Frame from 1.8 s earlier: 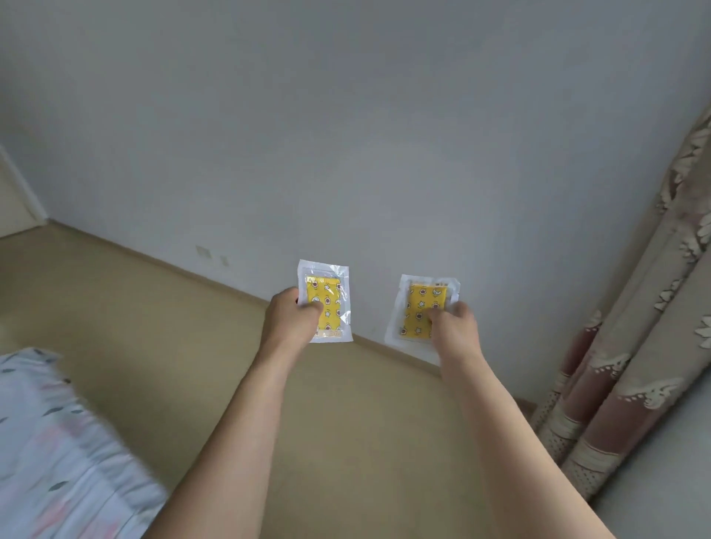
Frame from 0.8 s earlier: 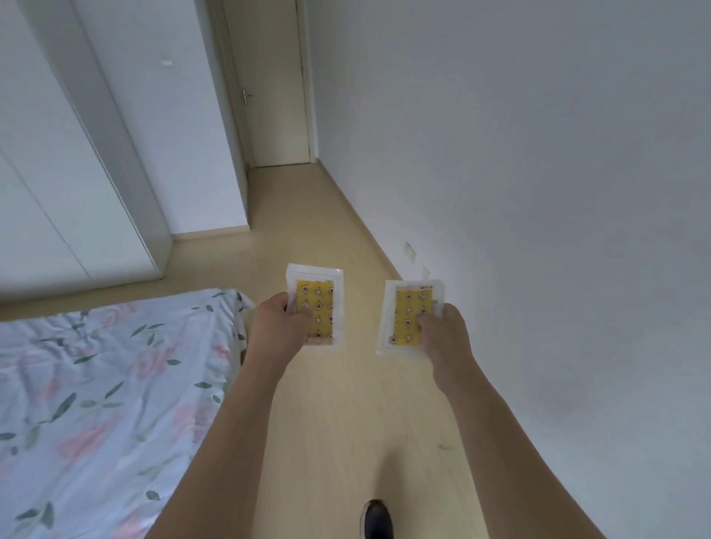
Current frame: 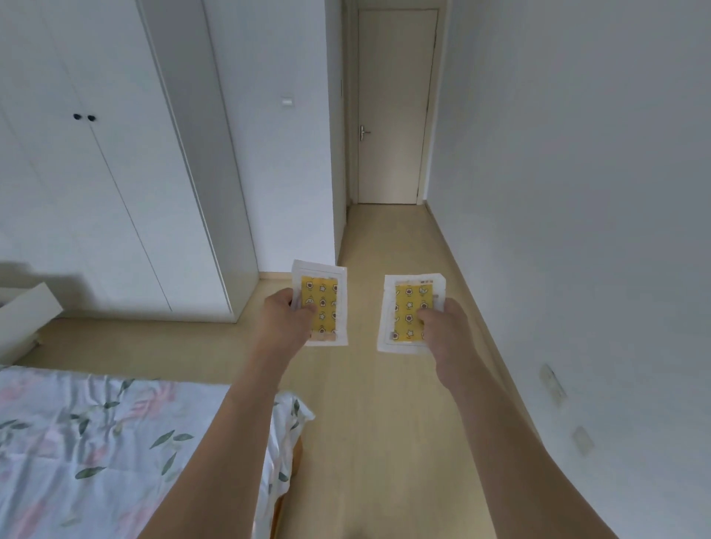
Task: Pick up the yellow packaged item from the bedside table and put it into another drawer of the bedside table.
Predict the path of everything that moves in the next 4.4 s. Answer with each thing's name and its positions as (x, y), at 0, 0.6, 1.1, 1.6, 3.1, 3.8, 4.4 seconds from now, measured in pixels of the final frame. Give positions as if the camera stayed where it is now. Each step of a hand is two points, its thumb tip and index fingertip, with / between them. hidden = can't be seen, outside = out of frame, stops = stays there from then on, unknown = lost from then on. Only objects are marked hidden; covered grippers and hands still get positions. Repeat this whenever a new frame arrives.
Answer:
yellow patterned packet in clear wrapper: (320, 304) (301, 197) (247, 164) (150, 158) outside outside outside
yellow patterned packet in clear wrapper: (412, 312) (349, 205) (281, 162) (180, 150) outside outside (2, 324)
left hand: (310, 305)/(317, 307) (295, 199)/(299, 200) (239, 174)/(242, 174) (136, 171)/(134, 169) outside outside outside
right hand: (424, 314)/(420, 303) (355, 203)/(352, 198) (284, 169)/(281, 170) (182, 162)/(178, 162) outside outside (3, 328)/(5, 330)

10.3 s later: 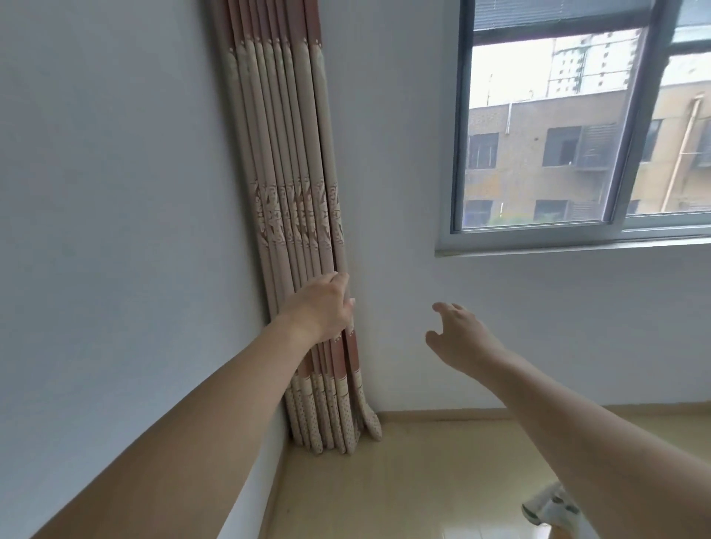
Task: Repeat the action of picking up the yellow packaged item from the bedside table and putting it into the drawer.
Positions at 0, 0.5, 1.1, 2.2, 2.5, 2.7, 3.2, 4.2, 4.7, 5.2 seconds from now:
left hand: (351, 295)/(344, 275) (436, 248)/(431, 236) (545, 216)/(545, 209) outside outside outside outside outside outside outside
right hand: (434, 328)/(434, 301) (477, 267)/(483, 257) (578, 230)/(589, 223) outside outside outside outside outside outside outside

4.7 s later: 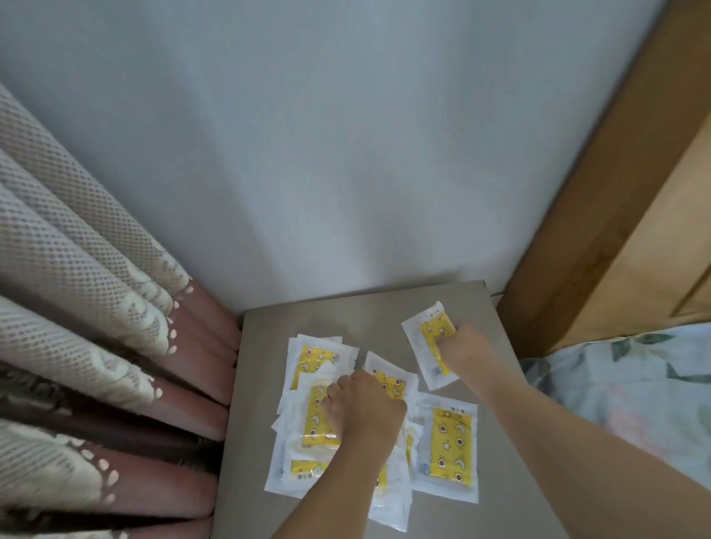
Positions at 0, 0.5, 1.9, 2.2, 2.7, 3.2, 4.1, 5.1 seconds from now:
yellow patterned packet in clear wrapper: (390, 388) (512, 280) hidden hidden hidden hidden hidden hidden
yellow patterned packet in clear wrapper: (437, 343) (709, 311) hidden hidden hidden hidden hidden hidden
left hand: (389, 400)/(365, 389) (470, 276)/(475, 263) unknown
right hand: (444, 339)/(444, 343) outside unknown

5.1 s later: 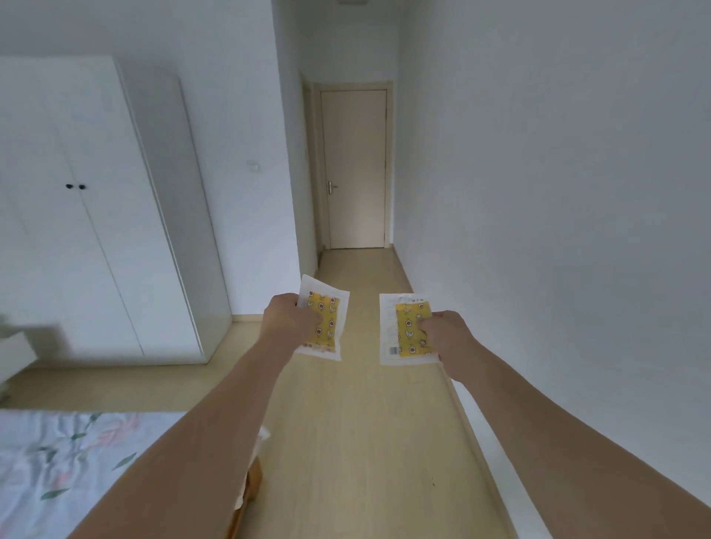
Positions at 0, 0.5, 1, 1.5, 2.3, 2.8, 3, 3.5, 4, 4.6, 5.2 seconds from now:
yellow patterned packet in clear wrapper: (321, 319) (269, 254) (237, 234) (170, 219) (39, 224) outside outside outside outside outside outside
yellow patterned packet in clear wrapper: (410, 329) (327, 254) (273, 233) (201, 217) (72, 221) (3, 232) outside outside outside outside outside
left hand: (315, 315)/(316, 306) (265, 251)/(266, 247) (234, 233)/(234, 229) (163, 223)/(163, 220) (27, 234)/(23, 234) outside outside outside outside outside outside
right hand: (421, 324)/(411, 324) (331, 246)/(324, 246) (276, 228)/(273, 227) (204, 218)/(201, 219) (72, 227)/(70, 228) (1, 237)/outside outside outside outside outside outside

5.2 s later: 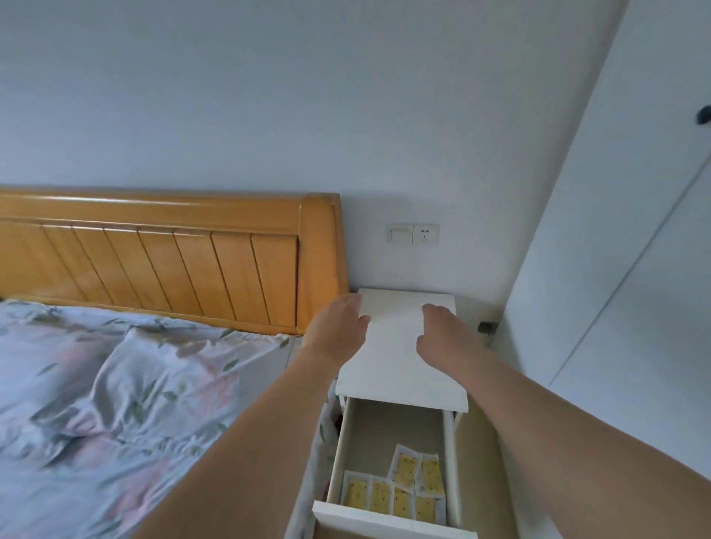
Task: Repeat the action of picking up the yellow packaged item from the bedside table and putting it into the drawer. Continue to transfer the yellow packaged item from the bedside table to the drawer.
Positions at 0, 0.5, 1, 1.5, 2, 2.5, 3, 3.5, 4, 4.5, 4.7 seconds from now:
left hand: (366, 312)/(360, 297) (152, 363)/(129, 327) unknown
right hand: (433, 336)/(429, 330) (273, 358)/(267, 341) unknown

